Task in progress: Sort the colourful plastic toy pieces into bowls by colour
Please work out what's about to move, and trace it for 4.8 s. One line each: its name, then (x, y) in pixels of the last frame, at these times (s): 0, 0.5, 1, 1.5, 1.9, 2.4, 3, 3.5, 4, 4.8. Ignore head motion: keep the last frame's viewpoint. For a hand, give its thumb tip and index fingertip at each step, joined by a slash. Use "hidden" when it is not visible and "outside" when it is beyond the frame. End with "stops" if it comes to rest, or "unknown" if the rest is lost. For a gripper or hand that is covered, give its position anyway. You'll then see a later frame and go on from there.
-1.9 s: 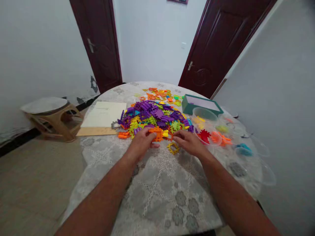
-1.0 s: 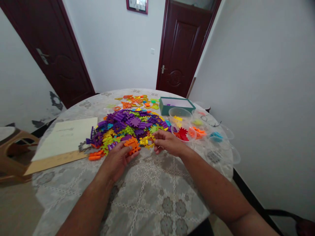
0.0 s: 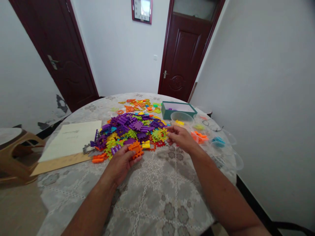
orange ribbed toy piece: (136, 149) (141, 151) (149, 154) (199, 125) (200, 130) (201, 136) stops
yellow ribbed toy piece: (146, 145) (146, 145) (146, 145) (146, 145) (146, 145) (146, 146) (154, 141) (153, 141) (148, 143) (145, 141)
left hand: (139, 151)/(137, 146) (143, 153)/(142, 146) (149, 155)/(148, 146) (146, 150)/(144, 148) (124, 143)/(123, 140) (133, 152)/(133, 145) (143, 157)/(143, 150) (144, 157)/(146, 146) (143, 155)/(144, 145) (142, 153)/(141, 146)
right hand: (167, 134)/(166, 129) (166, 134)/(163, 133) (150, 153)/(147, 151) (201, 126)/(201, 124) (191, 129)/(188, 126) (148, 152)/(146, 144) (155, 145)/(153, 144) (156, 145)/(155, 142) (153, 147)/(151, 145) (151, 145)/(151, 142)

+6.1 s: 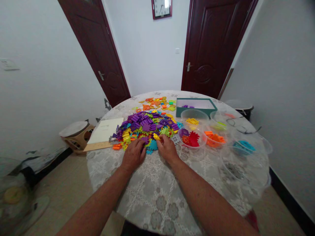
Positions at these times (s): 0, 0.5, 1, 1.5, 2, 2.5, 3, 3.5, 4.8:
yellow ribbed toy piece: (157, 137) (157, 137) (193, 113) (194, 122) stops
lime green open-centred gear: hidden (146, 141) (142, 140) (141, 140) (148, 140) (154, 138) (154, 138) hidden hidden
left hand: (145, 148)/(146, 143) (144, 146)/(145, 145) (141, 145)/(143, 143) (140, 145)/(143, 143) (145, 148)/(144, 143) (147, 149)/(146, 144) (145, 147)/(146, 145) (141, 146)/(144, 144) (137, 146)/(140, 143)
right hand: (158, 142)/(157, 138) (157, 142)/(158, 140) (191, 115)/(191, 113) (154, 142)/(151, 133) (152, 142)/(149, 141) (157, 140)/(155, 138) (159, 139)/(157, 138) (159, 138)/(158, 138) (198, 112)/(194, 112)

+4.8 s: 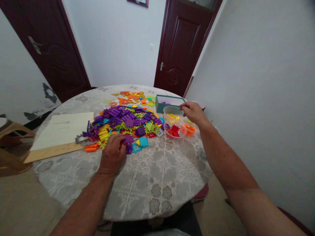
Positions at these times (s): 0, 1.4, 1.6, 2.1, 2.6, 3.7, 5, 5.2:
purple gear: (128, 140) (131, 140) (133, 140) (134, 141) (135, 142) (153, 140) (155, 142) (151, 145)
left hand: (124, 143)/(127, 139) (126, 142)/(128, 139) (127, 144)/(130, 140) (128, 145)/(131, 141) (129, 145)/(132, 141) (142, 147)/(142, 138) (147, 147)/(150, 137) (149, 149)/(152, 138)

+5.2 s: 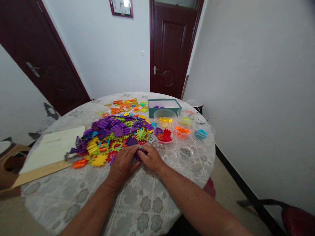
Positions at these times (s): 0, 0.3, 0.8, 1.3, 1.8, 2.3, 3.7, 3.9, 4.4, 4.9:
light blue gear: (139, 149) (140, 150) (142, 152) (182, 124) (200, 134) stops
purple gear: (138, 155) (149, 153) (139, 150) (131, 148) (134, 148) (140, 153) (171, 106) stops
dark purple gear: (131, 142) (131, 142) (131, 142) (131, 142) (131, 142) (131, 142) (130, 145) (133, 148) (131, 148) (133, 147)
left hand: (139, 159)/(139, 147) (140, 159)/(139, 147) (130, 154)/(126, 142) (132, 152)/(129, 140) (134, 154)/(132, 141) (137, 158)/(135, 145) (119, 154)/(121, 150) (123, 154)/(124, 150) (124, 149)/(125, 145) (127, 153)/(131, 149)
right hand: (139, 151)/(140, 156) (141, 153)/(142, 158) (141, 155)/(139, 158) (183, 131)/(182, 120) (208, 126)/(205, 121) (140, 152)/(137, 149) (129, 150)/(128, 141) (132, 153)/(130, 144) (130, 155)/(130, 140) (135, 143)/(134, 146)

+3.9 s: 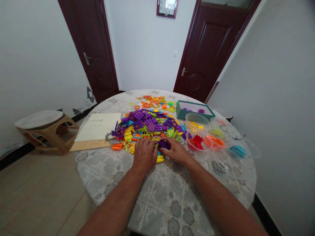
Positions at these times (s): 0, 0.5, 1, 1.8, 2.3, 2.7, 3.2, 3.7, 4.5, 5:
dark purple gear: (164, 145) (166, 144) (169, 144) (181, 140) (200, 106) hidden hidden hidden hidden hidden
yellow ribbed toy piece: (160, 159) (160, 159) (160, 159) (160, 159) (160, 159) (160, 159) (158, 162) (168, 149) (198, 119) (198, 125)
purple ribbed toy piece: (153, 154) (153, 154) (153, 154) (153, 154) (153, 154) (153, 154) (151, 160) (158, 149) (161, 142) (165, 144)
left hand: (156, 148)/(157, 144) (160, 144)/(159, 140) (162, 148)/(166, 146) (156, 143)/(158, 140) (155, 144)/(157, 143) (148, 141)/(152, 139) (150, 164)/(151, 155) (154, 149)/(154, 147) (160, 144)/(159, 138) (164, 148)/(164, 143)
right hand: (163, 149)/(161, 140) (164, 151)/(165, 136) (171, 141)/(167, 143) (183, 143)/(182, 141) (199, 109)/(200, 107) (185, 128)/(182, 126) (158, 168)/(155, 161) (170, 150)/(166, 148) (203, 123)/(200, 117) (178, 139)/(174, 135)

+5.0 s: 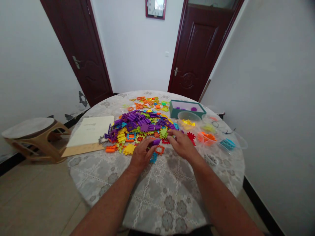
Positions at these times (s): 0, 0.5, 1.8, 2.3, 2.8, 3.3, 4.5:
purple ribbed toy piece: (156, 142) (163, 148) (161, 146) (160, 144) (160, 147) (181, 124) hidden
lime green toothed ring: hidden hidden (150, 144) (148, 142) (150, 143) (152, 145) (173, 142)
left hand: (156, 146)/(156, 142) (155, 148)/(156, 140) (155, 143)/(154, 139) (156, 140)/(155, 138) (153, 143)/(156, 139) (152, 143)/(153, 138) (158, 147)/(158, 138)
right hand: (169, 137)/(166, 133) (165, 148)/(163, 149) (163, 145)/(161, 143) (163, 143)/(162, 143) (159, 150)/(158, 146) (181, 126)/(180, 122) (177, 139)/(174, 138)

